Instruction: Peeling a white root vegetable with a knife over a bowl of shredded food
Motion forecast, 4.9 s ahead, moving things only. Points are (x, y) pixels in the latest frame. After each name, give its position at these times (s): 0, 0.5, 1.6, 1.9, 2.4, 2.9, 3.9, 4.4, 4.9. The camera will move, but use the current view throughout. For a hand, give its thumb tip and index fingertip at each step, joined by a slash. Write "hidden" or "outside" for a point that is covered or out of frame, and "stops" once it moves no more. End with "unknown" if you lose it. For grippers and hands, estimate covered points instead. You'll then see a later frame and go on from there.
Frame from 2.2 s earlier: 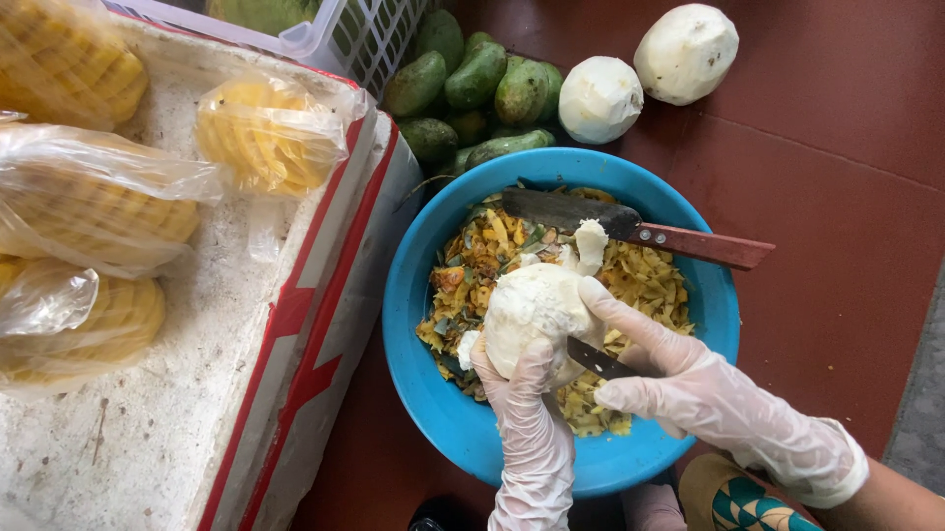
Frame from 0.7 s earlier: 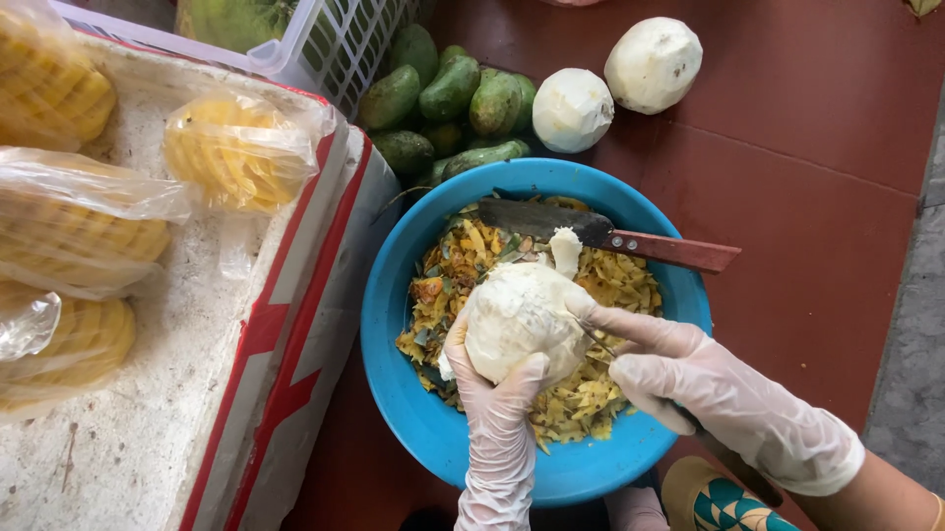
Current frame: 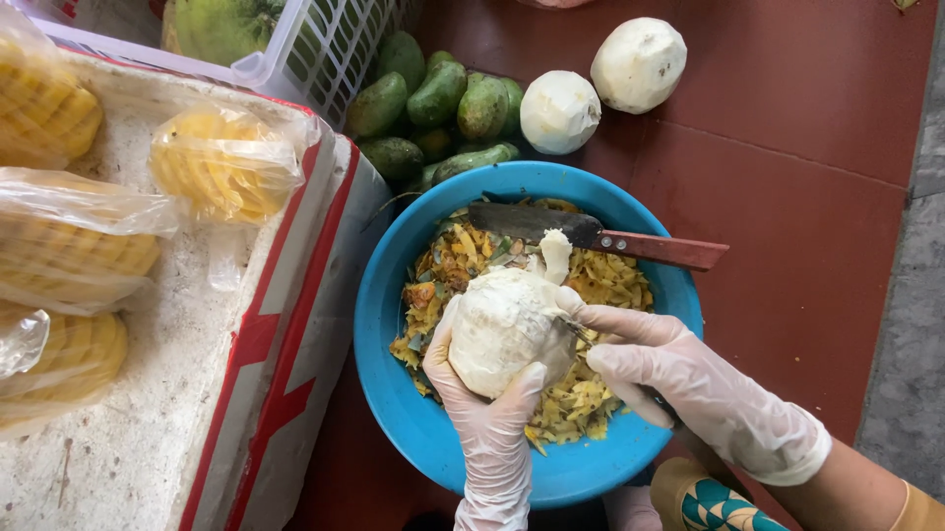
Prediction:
round white root vegetable: (511, 330) (513, 335) (545, 354) (548, 357) (547, 353) (547, 355) (545, 355) (547, 358) (547, 366)
small dark paring knife: (644, 389) (635, 386) (634, 399) (638, 386) (635, 374) (633, 387) (631, 382) (643, 387) (668, 379)
left hand: (543, 374)/(458, 312) (550, 379)/(462, 318) (582, 404)/(515, 299) (572, 404)/(525, 305) (575, 405)/(524, 306) (579, 405)/(530, 306) (578, 399)/(529, 302) (566, 401)/(517, 302) (557, 405)/(517, 310)
right hand: (603, 353)/(566, 316) (597, 361)/(570, 308) (609, 421)/(569, 322) (614, 387)/(576, 320) (605, 403)/(574, 340) (606, 398)/(571, 332) (607, 396)/(570, 330) (626, 390)/(577, 321) (624, 362)/(580, 335)

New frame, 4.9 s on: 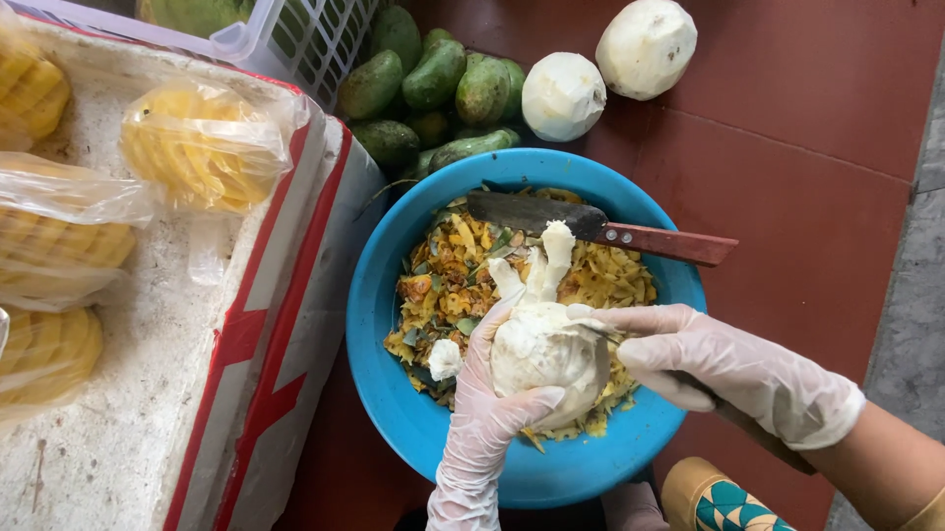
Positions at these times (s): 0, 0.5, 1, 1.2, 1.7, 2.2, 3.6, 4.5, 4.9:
round white root vegetable: (548, 361) (562, 369) (563, 373) (558, 369) (565, 391) (569, 481) (551, 404) (550, 402) (560, 401)
small dark paring knife: (672, 375) (657, 380) (677, 387) (672, 387) (664, 370) (609, 315) (635, 413) (627, 413) (643, 400)
left hand: (559, 402)/(517, 303) (575, 417)/(537, 312) (580, 418)/(539, 305) (578, 419)/(538, 308) (553, 425)/(541, 330) outside/(568, 412) (565, 456)/(558, 348) (555, 445)/(556, 352) (562, 450)/(560, 345)
right hand: (627, 357)/(580, 329) (621, 374)/(579, 327) (643, 376)/(578, 330) (629, 371)/(581, 315) (619, 350)/(582, 328) (585, 324)/(570, 294) (624, 438)/(564, 379) (618, 428)/(569, 384) (617, 400)/(574, 370)

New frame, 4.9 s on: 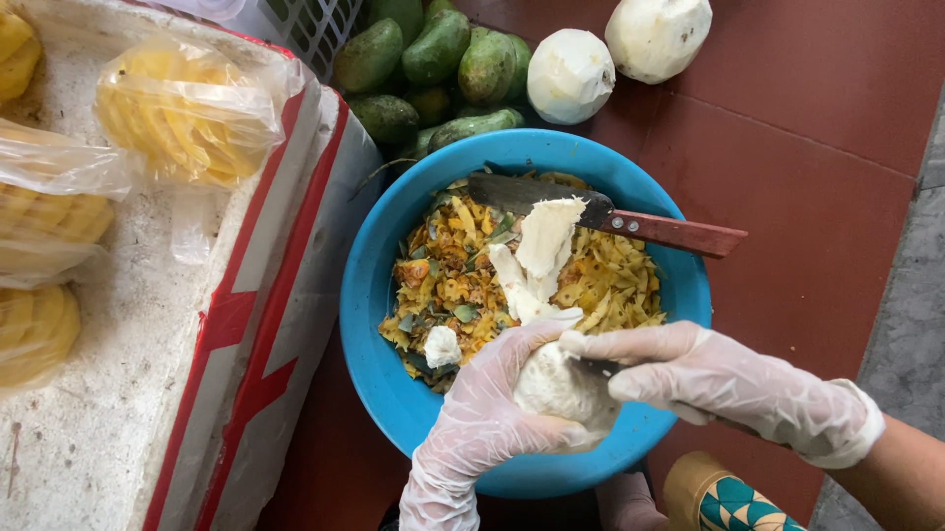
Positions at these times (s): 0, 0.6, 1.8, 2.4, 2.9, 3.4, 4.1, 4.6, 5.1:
round white root vegetable: (565, 391) (575, 385) (516, 333) (537, 329) (543, 353) (537, 354) (527, 356) (521, 349) (525, 341)
small dark paring knife: (650, 391) (677, 405) (677, 389) (662, 401) (645, 401) (644, 400) (632, 393) (624, 381) (611, 369)
left hand: (568, 442)/(566, 333) (582, 455)/(552, 282) (502, 356)/(472, 264) (500, 345)/(498, 293) (485, 350)/(518, 304) (468, 341)/(509, 316) (486, 347)/(504, 301) (484, 342)/(499, 293) (467, 340)/(496, 298)
right hand: (623, 391)/(578, 358) (646, 397)/(573, 334) (624, 347)/(591, 288) (620, 381)/(585, 293) (628, 410)/(559, 314) (622, 416)/(567, 316) (612, 422)/(565, 312) (586, 402)/(563, 312) (576, 396)/(568, 298)

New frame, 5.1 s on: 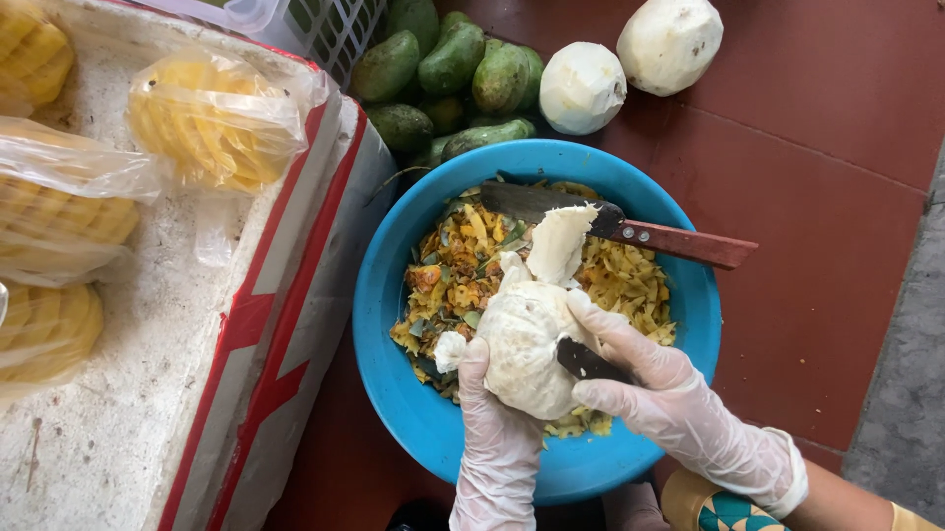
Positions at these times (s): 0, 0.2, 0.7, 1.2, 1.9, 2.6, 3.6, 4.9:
round white root vegetable: (534, 350) (531, 348) (537, 355) (539, 351) (544, 353) (539, 353) (554, 330) (571, 392)
small dark paring knife: (620, 379) (634, 382) (634, 374) (625, 369) (633, 357) (644, 390) (668, 390) (651, 348)
left hand: (478, 347)/(507, 307) (477, 341)/(502, 305) (495, 345)/(513, 307) (488, 343)/(518, 303) (505, 351)/(523, 313) (496, 364)/(502, 304) (573, 358)/(509, 276) (537, 424)/(538, 313)
right hand: (586, 405)/(578, 309) (617, 397)/(581, 306) (606, 405)/(574, 321) (600, 385)/(571, 317) (609, 371)/(576, 315) (614, 371)/(581, 307) (640, 374)/(607, 336) (611, 305)/(598, 280)

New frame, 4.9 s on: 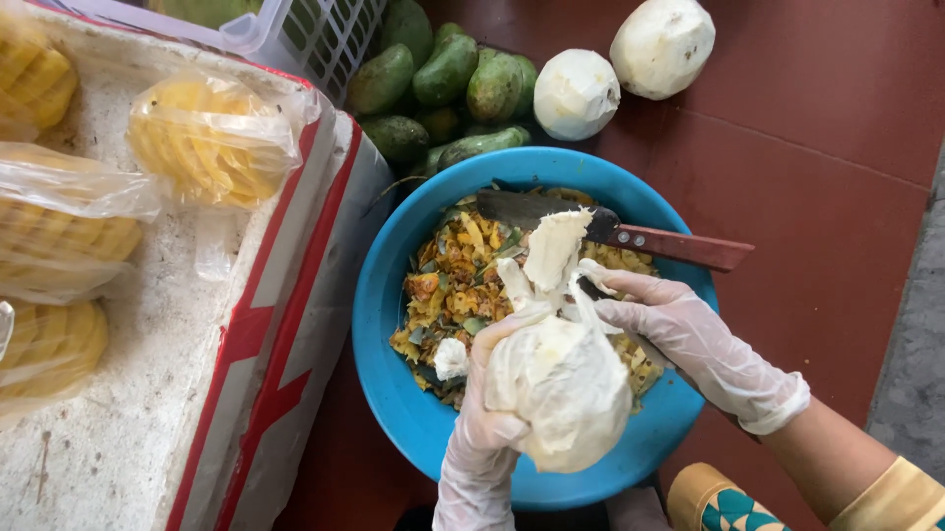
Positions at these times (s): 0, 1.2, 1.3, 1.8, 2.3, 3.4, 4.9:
round white root vegetable: (561, 392) (561, 364) (552, 359) (547, 341) (550, 351) (527, 331) (528, 326)
small dark paring knife: (645, 347) (690, 388) (669, 386) (647, 361) (655, 381) (696, 381) (641, 378)
left hand: (528, 426)/(528, 314) (569, 408)/(545, 306) (567, 402)/(536, 303) (577, 392)/(528, 299) (570, 405)/(534, 300) (512, 358)/(467, 269) (530, 359)/(480, 291)
right hand: (605, 304)/(592, 279) (646, 369)/(594, 311) (643, 392)/(593, 320) (629, 377)/(592, 327) (628, 381)/(589, 304) (638, 342)/(607, 261) (610, 360)/(585, 305)

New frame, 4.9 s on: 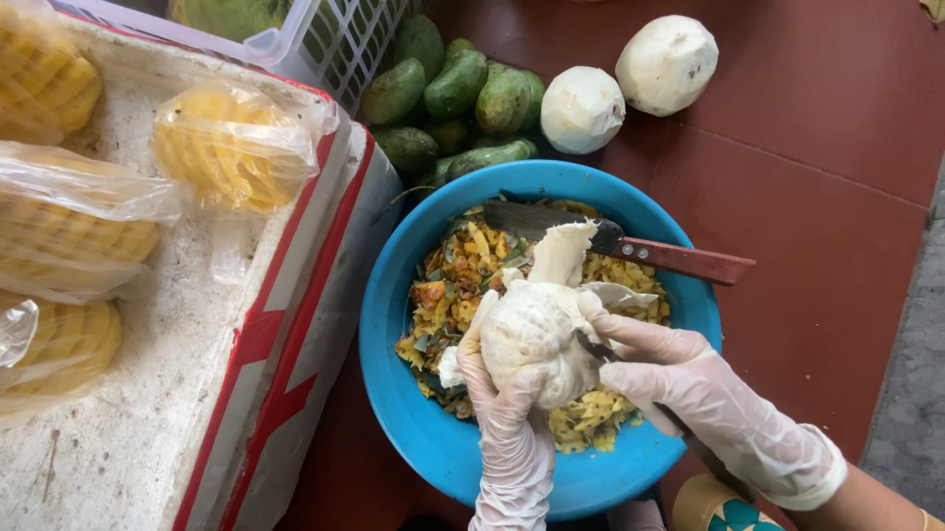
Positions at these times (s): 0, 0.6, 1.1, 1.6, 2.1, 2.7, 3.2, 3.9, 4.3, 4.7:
round white root vegetable: (539, 342) (540, 343) (567, 349) (558, 353) (557, 349) (592, 384) (594, 403) (538, 340) stops
small dark paring knife: (650, 395) (656, 405) (674, 403) (641, 394) (640, 357) (655, 321) (697, 408) (635, 397) (635, 391) (644, 408)
left hand: (541, 376)/(491, 306) (550, 383)/(485, 306) (573, 395)/(517, 287) (581, 379)/(529, 310) (577, 380)/(523, 314) (593, 423)/(559, 334) (554, 421)/(542, 316) (544, 373)/(494, 302) (542, 375)/(497, 311) (535, 372)/(492, 311)
right hand: (618, 377)/(594, 322) (620, 374)/(593, 316) (641, 368)/(595, 348) (614, 394)/(593, 326) (621, 370)/(604, 321) (631, 313)/(617, 268) (612, 329)/(604, 276) (610, 407)/(591, 317) (612, 400)/(597, 328) (617, 397)/(588, 320)

